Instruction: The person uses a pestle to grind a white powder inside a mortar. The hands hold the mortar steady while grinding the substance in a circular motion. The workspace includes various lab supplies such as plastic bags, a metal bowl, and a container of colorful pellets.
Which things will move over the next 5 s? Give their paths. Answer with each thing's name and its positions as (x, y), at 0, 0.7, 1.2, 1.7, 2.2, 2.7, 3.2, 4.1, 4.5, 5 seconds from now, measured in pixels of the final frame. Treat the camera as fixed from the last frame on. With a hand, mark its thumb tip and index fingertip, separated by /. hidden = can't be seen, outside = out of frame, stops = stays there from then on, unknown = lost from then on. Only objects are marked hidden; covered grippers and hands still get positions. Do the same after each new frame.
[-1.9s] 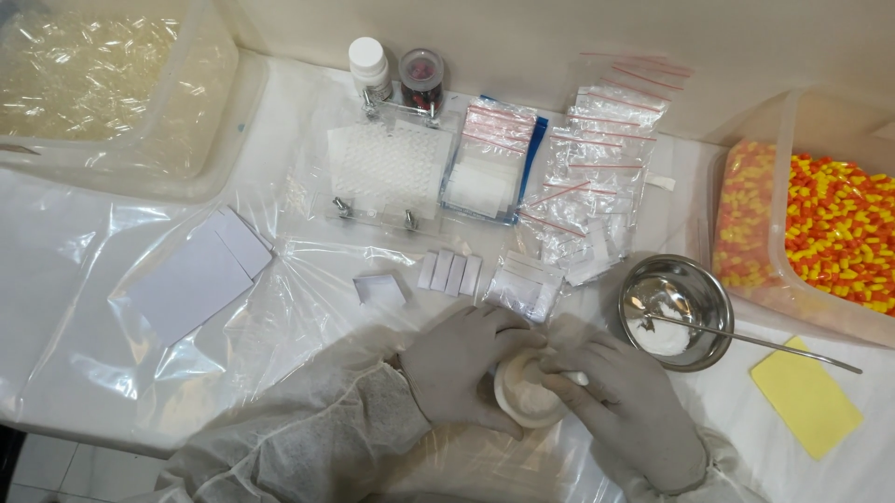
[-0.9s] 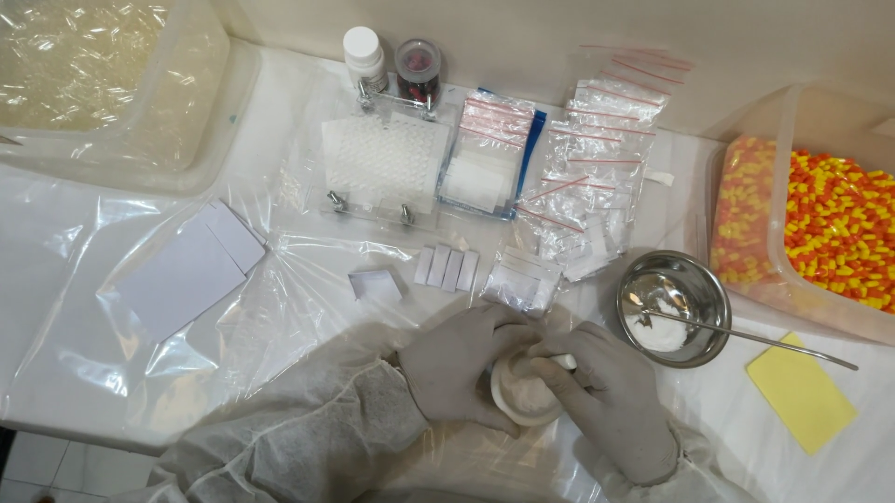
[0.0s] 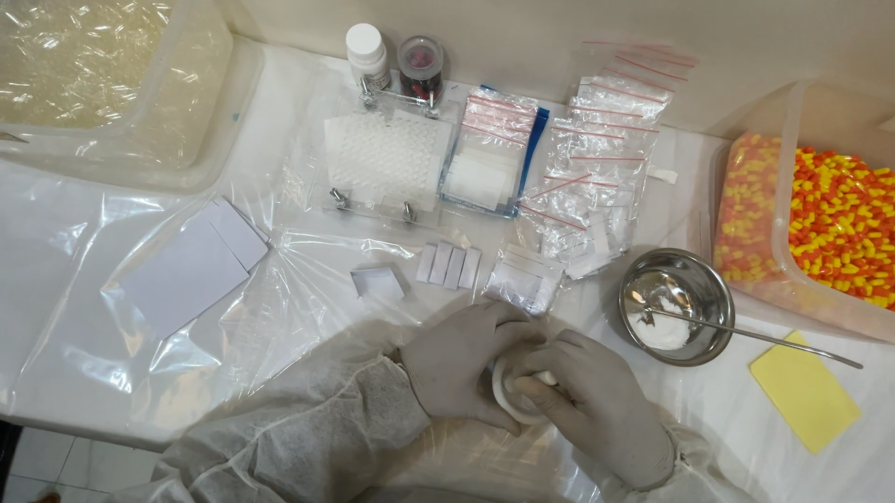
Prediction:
white ceramic pestle: (534, 380) (542, 398) (557, 396) (572, 381) (564, 372) (555, 365) (548, 370) (542, 385) (542, 390) (543, 401)
right hand: (522, 382)/(519, 380) (524, 397)/(523, 402) (541, 395)/(543, 402) (561, 377)/(558, 384) (546, 374)/(547, 366) (540, 368)/(538, 358) (538, 373)/(531, 364) (531, 388)/(519, 382) (529, 394)/(519, 385) (528, 403)/(525, 406)

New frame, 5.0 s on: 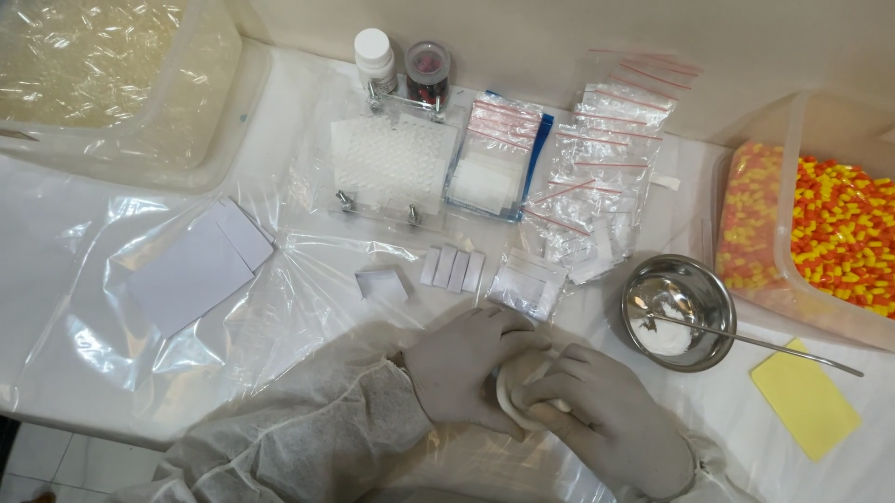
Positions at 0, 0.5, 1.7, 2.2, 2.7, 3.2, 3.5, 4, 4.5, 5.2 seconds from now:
white ceramic pestle: (547, 405) (568, 397) (555, 373) (547, 378) (543, 389) (549, 399) (547, 395) (547, 395) (566, 396) (571, 389)
right hand: (532, 407)/(529, 410) (552, 396)/(555, 401) (544, 376)/(539, 365) (532, 379)/(527, 378) (530, 391)/(524, 389) (536, 399)/(535, 405) (535, 395)/(533, 394) (537, 394)/(537, 391) (550, 397)/(549, 397) (566, 389)/(555, 393)

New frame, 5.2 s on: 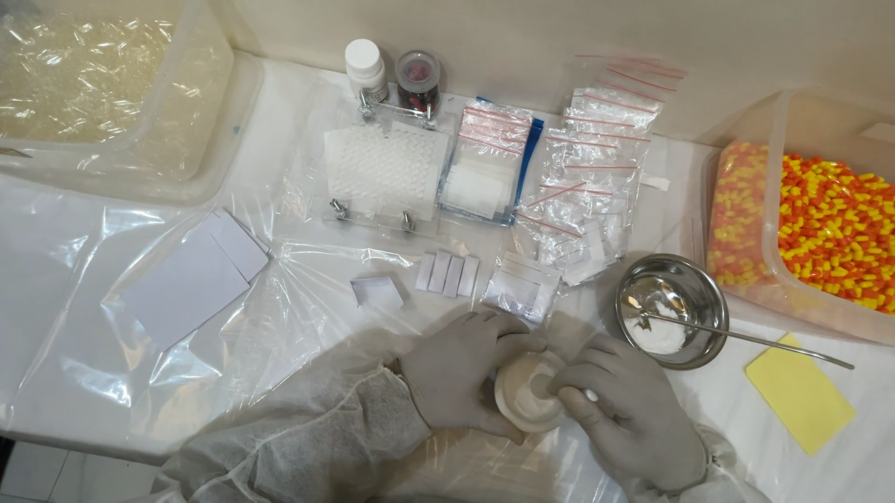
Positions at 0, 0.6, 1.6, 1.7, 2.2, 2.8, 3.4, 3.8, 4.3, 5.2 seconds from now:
left hand: (522, 450)/(549, 347) (520, 451)/(545, 345) (519, 423)/(547, 348) (521, 423)/(548, 348) (521, 426)/(546, 346) (521, 429)/(548, 346) stops
right hand: (562, 389)/(552, 394) (545, 401)/(539, 403) (537, 381)/(529, 375) (539, 380)/(534, 378) (535, 387)/(544, 394) (544, 395)/(533, 386) (541, 393)/(532, 383) (546, 398)/(536, 389) (546, 394)/(534, 387) (560, 383)/(548, 375)

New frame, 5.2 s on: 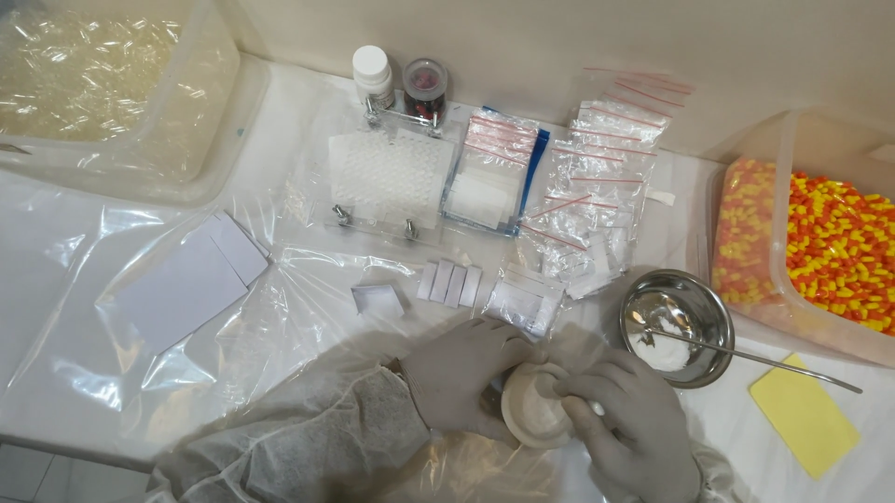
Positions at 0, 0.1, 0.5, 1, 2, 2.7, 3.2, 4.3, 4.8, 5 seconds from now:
white ceramic pestle: (572, 397) (572, 401) (577, 400) (575, 412) (553, 433) (559, 420) (560, 406) (560, 416) (558, 415) (570, 405)
left hand: (526, 452)/(546, 369) (528, 452)/(544, 372) (526, 456)/(528, 379) (526, 456)/(527, 379) (532, 453)/(529, 380) (529, 456)/(520, 380) (532, 456)/(529, 382) (526, 455)/(534, 377) stops
right hand: (564, 399)/(551, 390) (569, 397)/(557, 395) (587, 397)/(575, 400) (575, 408)/(566, 412) (540, 435)/(533, 429) (545, 418)/(547, 418) (545, 409)/(543, 400) (541, 417)/(551, 421) (543, 415)/(539, 410) (558, 394)/(562, 401)

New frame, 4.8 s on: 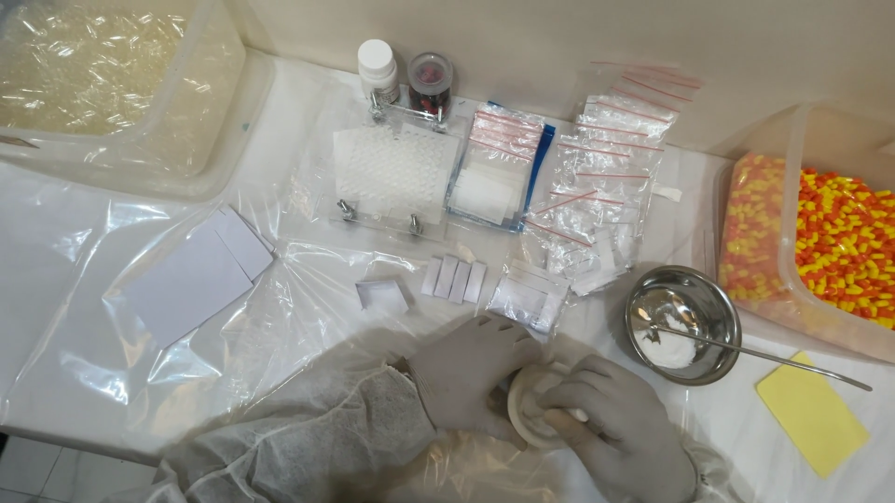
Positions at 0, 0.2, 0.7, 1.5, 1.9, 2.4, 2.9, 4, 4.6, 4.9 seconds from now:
white ceramic pestle: (564, 411) (576, 400) (582, 397) (570, 393) (563, 410) (565, 404) (565, 413) (575, 406) (592, 400) (580, 404)
right hand: (549, 410)/(545, 405) (564, 389)/(568, 397) (578, 384)/(577, 392) (550, 391)/(552, 381) (548, 411)/(542, 407) (549, 405)/(542, 397) (545, 414)/(542, 407) (559, 404)/(565, 406) (588, 394)/(586, 402) (576, 396)/(574, 399)

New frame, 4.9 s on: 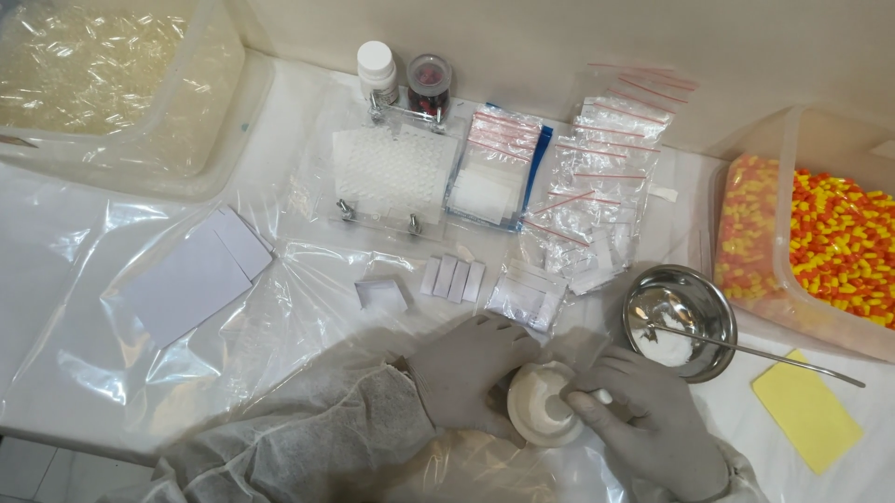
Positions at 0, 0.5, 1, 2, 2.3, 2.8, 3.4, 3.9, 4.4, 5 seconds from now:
left hand: (531, 451)/(526, 377) (528, 452)/(533, 376) (531, 452)/(532, 376) (532, 449)/(553, 364) (535, 450)/(547, 370) (533, 451)/(556, 367) (533, 452)/(534, 374) (532, 452)/(536, 374) stops
right hand: (574, 394)/(572, 397) (589, 397)/(584, 404) (555, 414)/(559, 417) (563, 391)/(557, 380) (558, 393)/(549, 381) (553, 401)/(543, 395) (555, 399)/(544, 386) (563, 391)/(566, 393) (559, 402)/(567, 409) (576, 399)/(573, 408)

